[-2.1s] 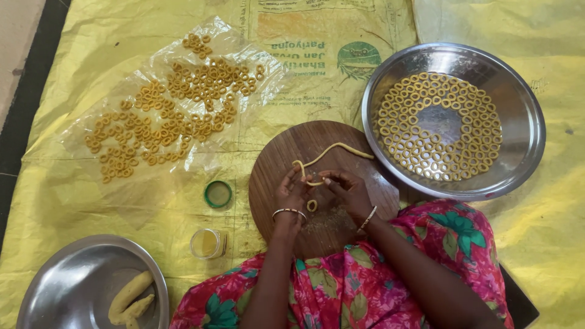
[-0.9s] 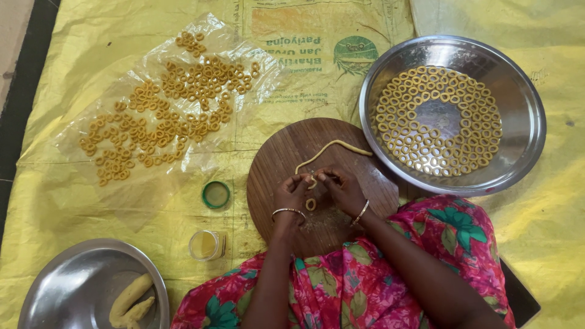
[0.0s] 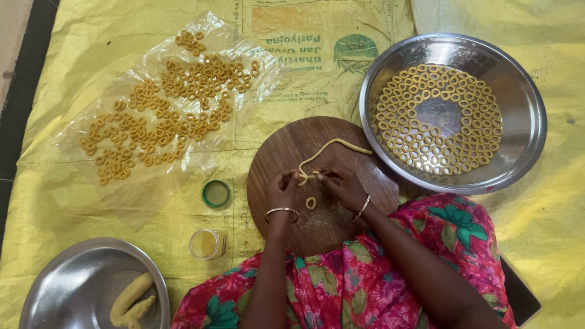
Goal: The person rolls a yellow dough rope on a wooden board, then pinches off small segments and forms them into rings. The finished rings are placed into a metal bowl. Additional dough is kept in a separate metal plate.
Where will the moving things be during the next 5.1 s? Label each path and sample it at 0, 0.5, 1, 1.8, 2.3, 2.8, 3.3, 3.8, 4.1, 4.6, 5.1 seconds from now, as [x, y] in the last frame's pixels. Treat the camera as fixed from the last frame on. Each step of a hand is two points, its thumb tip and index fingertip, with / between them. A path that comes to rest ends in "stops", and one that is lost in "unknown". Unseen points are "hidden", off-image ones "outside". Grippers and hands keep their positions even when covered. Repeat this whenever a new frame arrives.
small yellow dough ring: hidden [307, 178] [309, 178] [308, 176] [311, 175] [312, 178] [313, 180] [314, 182] [313, 180] [286, 189] [272, 174]
left hand: [298, 173]/[298, 170] [300, 174]/[299, 172] [301, 173]/[303, 171] [303, 173]/[303, 170] [306, 174]/[305, 172] [309, 177]/[307, 170] [309, 179]/[308, 173] [307, 179]/[306, 175] [305, 177]/[304, 174] [282, 187]/[280, 181] [269, 174]/[263, 169]
right hand: [318, 178]/[315, 169] [319, 174]/[313, 169] [318, 176]/[313, 171] [320, 175]/[316, 172] [319, 175]/[318, 171] [319, 176]/[317, 173] [321, 176]/[318, 173] [320, 176]/[318, 174] [320, 176]/[317, 172] [326, 168]/[323, 157] [326, 167]/[325, 160]

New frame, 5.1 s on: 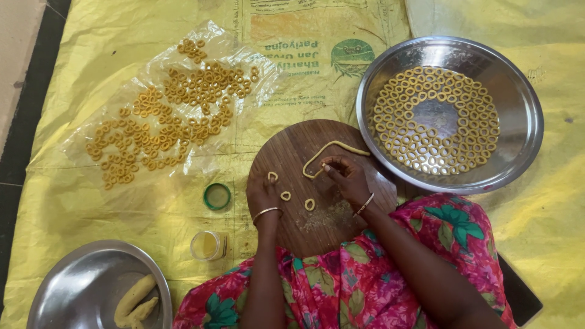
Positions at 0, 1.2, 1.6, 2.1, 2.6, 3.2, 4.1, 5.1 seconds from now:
yellow dough rope: [325, 146] [327, 146] [328, 146] [328, 144] [329, 145] [329, 145] [328, 146] [337, 151]
small yellow dough ring: hidden hidden [312, 185] [306, 182] [300, 179] [311, 183] [304, 181] hidden
left hand: [270, 177]/[264, 172] [306, 177]/[309, 173] [310, 180]/[310, 175] [304, 186]/[304, 178] [296, 175]/[296, 173] [305, 176]/[306, 175] [292, 175]/[295, 173] [311, 177]/[313, 175]
right hand: [326, 169]/[324, 162] [318, 181]/[317, 176] [323, 177]/[318, 171] [316, 185]/[314, 180] [322, 184]/[314, 176] [320, 180]/[318, 171] [316, 189]/[315, 182] [324, 178]/[322, 174]

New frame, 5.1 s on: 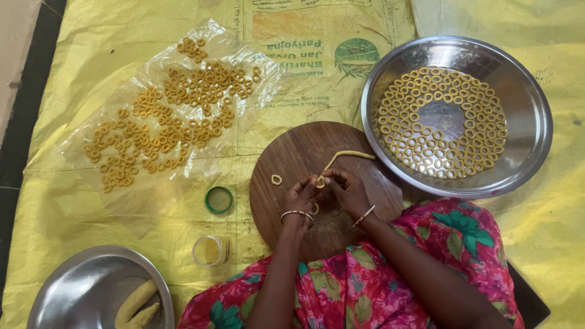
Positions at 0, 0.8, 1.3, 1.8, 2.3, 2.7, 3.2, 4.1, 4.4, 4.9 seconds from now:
small yellow dough ring: hidden hidden [310, 182] hidden hidden hidden hidden [297, 178] [301, 174] [305, 172]
small yellow dough ring: [320, 183] [324, 188] [319, 186] [314, 184] [319, 186] [318, 187] [318, 188] [306, 183] stops
left hand: [313, 179]/[316, 177] [322, 183]/[320, 181] [307, 181]/[302, 177] [308, 181]/[307, 178] [314, 183]/[314, 180] [314, 184]/[312, 178] [312, 185]/[311, 179] [292, 175]/[291, 174] [296, 176]/[294, 172] [304, 181]/[317, 182]
right hand: [327, 180]/[325, 176] [329, 187]/[325, 178] [325, 188]/[324, 178] [324, 186]/[323, 177] [326, 183]/[325, 175] [325, 183]/[324, 176] [326, 182]/[323, 176] [328, 181]/[328, 173] [318, 195]/[315, 184] [322, 188]/[317, 179]

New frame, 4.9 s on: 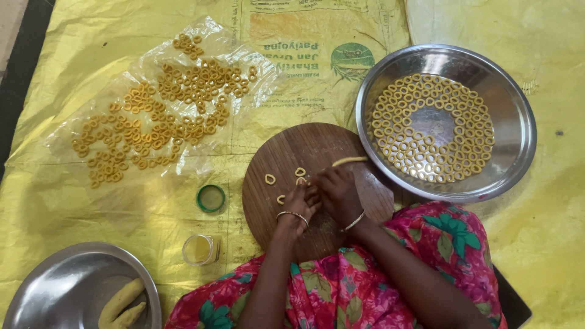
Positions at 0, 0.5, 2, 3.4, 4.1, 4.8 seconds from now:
yellow dough rope: [336, 164] [333, 174] [341, 172] [350, 171] stops
left hand: [300, 181]/[312, 183] [312, 185]/[309, 179] [300, 178]/[296, 172] [313, 187]/[313, 182] stops
right hand: [318, 189]/[314, 179] [330, 194]/[327, 189] [325, 194]/[319, 185] [324, 187]/[322, 178] [325, 182]/[322, 177] [325, 182]/[322, 176]

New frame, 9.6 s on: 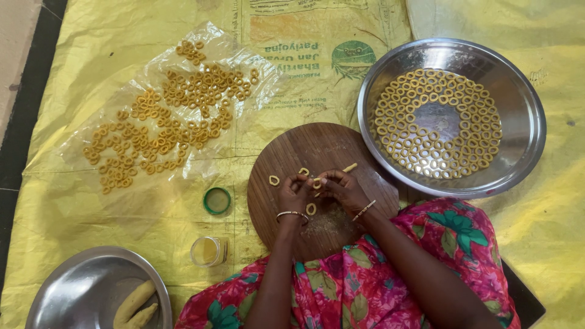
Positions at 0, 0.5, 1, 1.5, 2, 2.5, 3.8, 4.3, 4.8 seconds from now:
small yellow dough ring: [317, 184] [317, 183] [316, 181] [315, 180] [293, 174] [287, 174] [291, 166] [285, 162] [288, 162]
left hand: [311, 179]/[306, 178] [310, 181]/[308, 176] [311, 181]/[305, 174] [309, 180]/[305, 171] [290, 175]/[291, 171] [287, 175]/[281, 170] [292, 175]/[288, 163] [283, 175]/[281, 165] [288, 175]/[287, 165]
right hand: [324, 180]/[319, 179] [325, 179]/[319, 178] [323, 177]/[318, 176] [325, 175]/[317, 175] [336, 167]/[332, 164] [329, 175]/[326, 170] [325, 180]/[321, 176] [331, 179]/[323, 170] [306, 169]/[307, 162]

